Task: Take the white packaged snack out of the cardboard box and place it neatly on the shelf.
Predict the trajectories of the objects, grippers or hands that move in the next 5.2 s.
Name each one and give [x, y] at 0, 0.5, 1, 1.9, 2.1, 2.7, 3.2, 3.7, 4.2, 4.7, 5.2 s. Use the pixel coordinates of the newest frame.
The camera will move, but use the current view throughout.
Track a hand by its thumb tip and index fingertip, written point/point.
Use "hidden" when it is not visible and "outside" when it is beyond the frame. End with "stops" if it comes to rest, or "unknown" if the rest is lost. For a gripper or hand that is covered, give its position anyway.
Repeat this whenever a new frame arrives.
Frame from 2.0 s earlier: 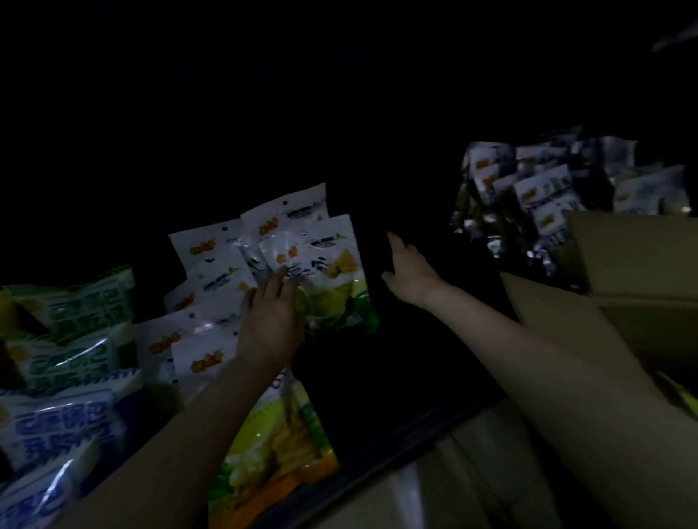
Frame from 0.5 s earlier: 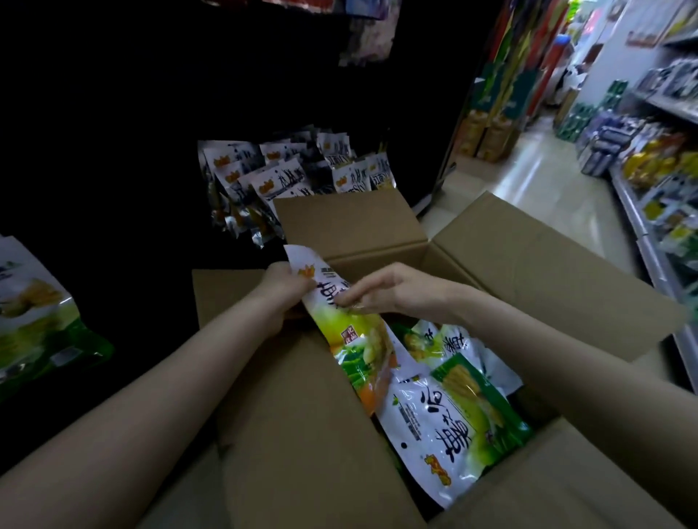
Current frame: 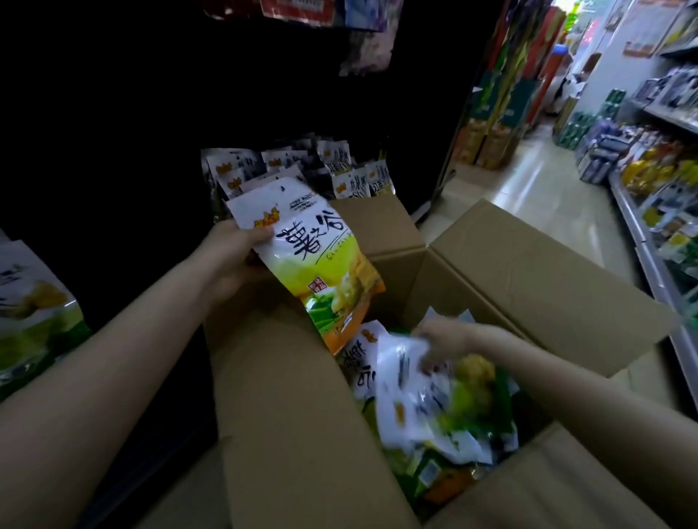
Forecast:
white snack bag with orange bottom: [311, 256] [242, 258] [200, 298] outside outside outside hidden hidden hidden hidden hidden
white snack bag with green bottom: [442, 393] [341, 212] [215, 269] outside outside [46, 382] [76, 418] stops
white snack bag with orange bottom: hidden hidden hidden hidden hidden hidden hidden hidden [439, 417] [396, 252] [225, 251]
white snack bag with orange bottom: hidden hidden hidden hidden hidden hidden hidden hidden hidden [464, 287] [124, 266]
left hand: [276, 230]/[277, 218] [194, 188]/[201, 184] [163, 225]/[162, 217] outside outside outside [0, 254]/[2, 250] [353, 320]/[347, 299] [377, 306]/[374, 300] [387, 257]/[345, 207] [184, 192]/[180, 182]
right hand: [417, 365]/[417, 354] [358, 156]/[369, 174] [229, 232]/[205, 220] [48, 336]/[68, 313] [48, 327]/[61, 315] [90, 336]/[108, 320] [177, 237]/[182, 221] [374, 361]/[399, 339] [412, 373]/[422, 368] [429, 229]/[437, 231] [206, 139]/[198, 125]

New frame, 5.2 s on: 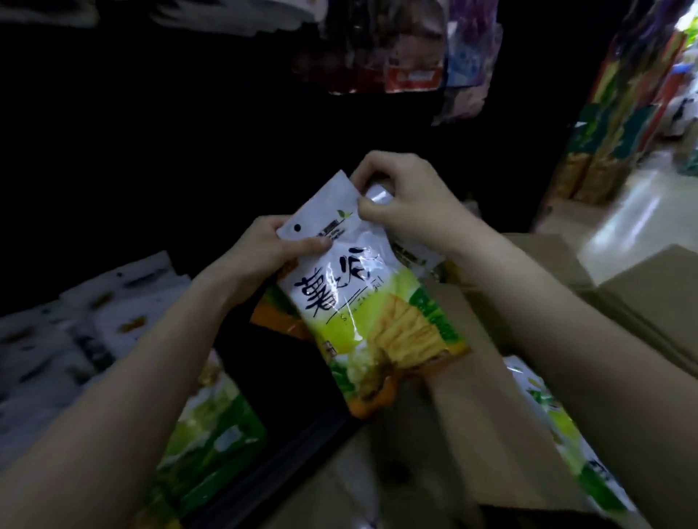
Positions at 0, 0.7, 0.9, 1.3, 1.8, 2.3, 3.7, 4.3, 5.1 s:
white snack bag with orange bottom: [365, 300] [125, 380] [53, 436] [57, 523] outside [60, 501] [50, 512] stops
white snack bag with orange bottom: [286, 309] [230, 296] [221, 336] [177, 426] [189, 430] [237, 378] [250, 301] stops
left hand: [333, 247]/[327, 238] [108, 309]/[121, 285] [77, 370]/[89, 335] [49, 428]/[46, 420] outside/[109, 473] outside/[88, 435] [227, 359]/[203, 326] [214, 359]/[201, 324] [522, 346]/[506, 332]
right hand: [356, 203]/[351, 192] [240, 252]/[234, 234] [228, 266]/[219, 243] [177, 355]/[178, 343] [187, 364]/[185, 352] [244, 321]/[244, 305] [256, 273]/[275, 241] [256, 302]/[274, 275] [550, 387]/[542, 360]

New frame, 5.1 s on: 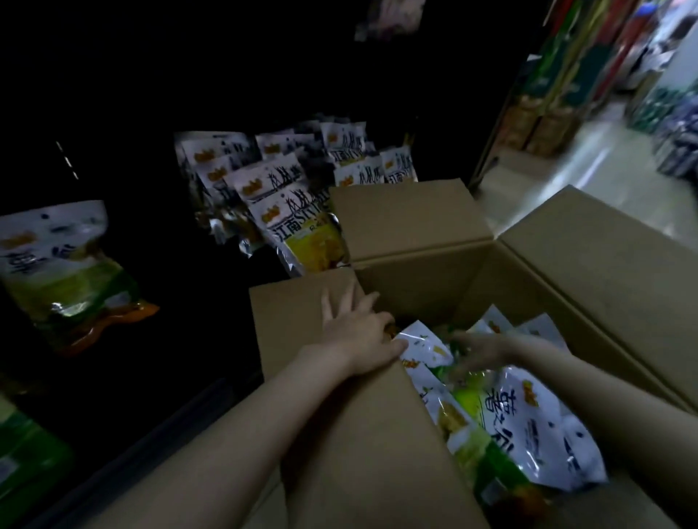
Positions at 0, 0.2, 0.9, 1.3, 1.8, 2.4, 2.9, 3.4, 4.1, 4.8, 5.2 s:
white snack bag with green bottom: hidden hidden [427, 247] [366, 222] [155, 103] [48, 278] [57, 260] [37, 253] [33, 257] stops
white snack bag with orange bottom: [474, 447] [474, 447] [474, 447] [478, 431] [340, 103] [116, 306] [100, 336] [91, 336] [104, 333] stops
white snack bag with green bottom: hidden hidden hidden hidden hidden hidden hidden hidden hidden [498, 367] [486, 342]
open cardboard box: [469, 360] [469, 360] [469, 360] [469, 360] [469, 360] [469, 360] [469, 360] [469, 360] [469, 360] [473, 347] [481, 333]
left hand: [406, 335]/[396, 314] [403, 335]/[395, 321] [413, 258]/[395, 247] [353, 248]/[338, 238] [159, 165]/[120, 161] [47, 341]/[34, 331] [64, 341]/[27, 311] [77, 354]/[19, 317] [24, 289]/outside [402, 330]/[393, 290] [392, 299]/[403, 260]
right hand: [441, 376]/[443, 339] [437, 404]/[443, 374] [478, 228]/[477, 205] [452, 366]/[452, 373] [389, 71]/[378, 85] [151, 250]/[149, 247] [133, 305]/[166, 268] [112, 322]/[131, 267] [106, 247]/[151, 197] [458, 363]/[454, 328] [505, 354]/[486, 318]

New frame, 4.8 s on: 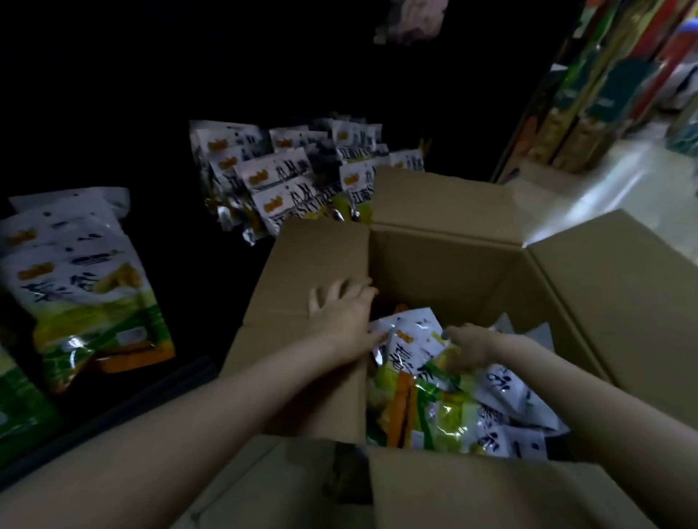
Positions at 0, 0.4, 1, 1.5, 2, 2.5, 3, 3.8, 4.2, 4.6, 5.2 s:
white snack bag with green bottom: [485, 376] [477, 350] [349, 201] [92, 290] [77, 306] [99, 326] stops
white snack bag with yellow-green print: hidden hidden hidden hidden hidden hidden hidden hidden [415, 244] outside outside
bunch of white snack bags with orange and green bottoms: hidden hidden hidden hidden hidden hidden hidden [415, 377] [459, 329] [411, 180] outside
open cardboard box: [453, 349] [465, 335] stops
left hand: [379, 324]/[376, 284] [376, 294]/[391, 256] [328, 204]/[322, 205] [64, 302]/[69, 297] [31, 338]/outside [15, 249]/outside [361, 250]/[352, 200] [397, 282]/[392, 245] [408, 276]/[392, 231] [342, 148]/[307, 102] outside
right hand: [440, 366]/[442, 331] [491, 362]/[476, 324] [382, 144]/[368, 148] [88, 312]/[108, 276] [102, 355]/[115, 279] [126, 254]/[141, 215] [440, 329]/[449, 309] [429, 352]/[441, 340] [458, 275]/[457, 266] [462, 60]/[463, 40] [12, 201]/[13, 185]

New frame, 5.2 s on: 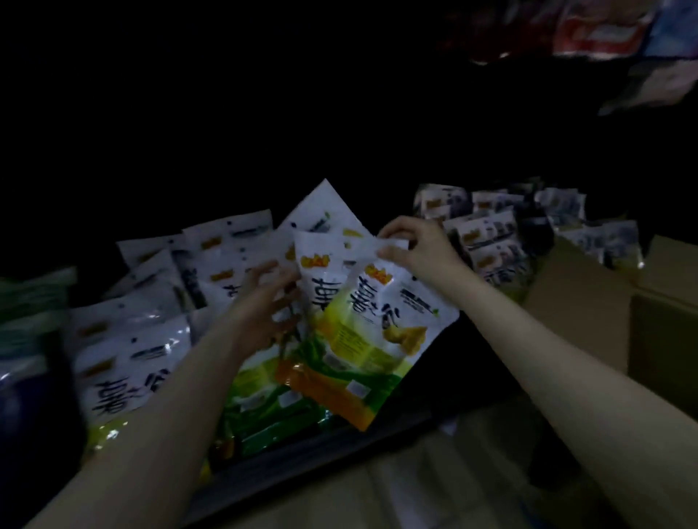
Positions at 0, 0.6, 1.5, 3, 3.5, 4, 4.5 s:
white snack bag with yellow-green print: [322, 216] [359, 226] [392, 236] [378, 218] stops
bunch of white snack bags with orange and green bottoms: [360, 327] [383, 328] [479, 281] [426, 300] stops
bunch of white snack bags with green bottoms: hidden hidden hidden hidden [683, 461] [683, 461] [666, 455]
left hand: [298, 277]/[290, 263] [337, 274]/[336, 253] [394, 222]/[388, 218] [384, 261]/[372, 247] [636, 348]/[621, 329] [656, 388]/[637, 361] [665, 371]/[653, 360]
right hand: [377, 249]/[373, 237] [404, 248]/[400, 238] [492, 216]/[479, 211] [498, 235]/[485, 212] outside outside outside

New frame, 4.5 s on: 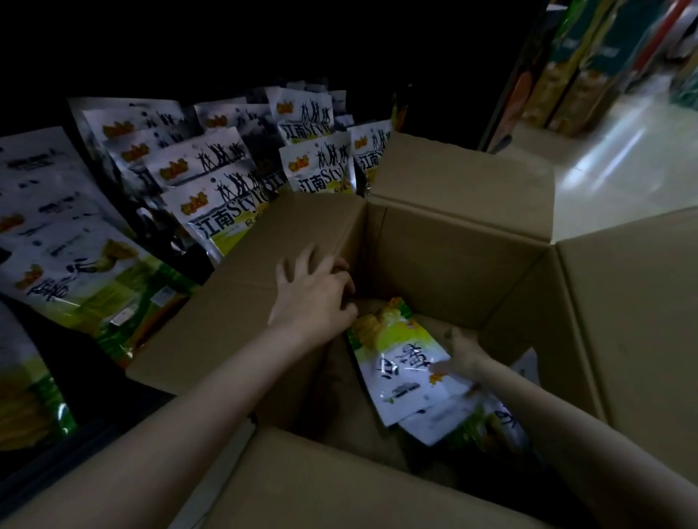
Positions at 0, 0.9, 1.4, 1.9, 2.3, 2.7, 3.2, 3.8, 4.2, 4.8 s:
bunch of white snack bags with green bottoms: [401, 362] [199, 190] outside [122, 331] [131, 323] [118, 297] [101, 304] [91, 296] [100, 292] [95, 276]
left hand: [356, 299]/[356, 286] [152, 133]/[146, 107] outside [35, 327]/[52, 322] [67, 303]/[80, 302] [76, 271]/[29, 241] [117, 347]/[104, 290] [50, 313]/[13, 248] [54, 300]/[30, 248] [172, 201]/[158, 156]
right hand: [427, 366]/[449, 332] [128, 22]/outside outside/[69, 165] [165, 296]/[184, 255] [140, 293]/[168, 269] [134, 279]/[163, 254] [128, 256]/[145, 225] [127, 314]/[99, 237] [128, 316]/[128, 258] [286, 198]/[293, 169]

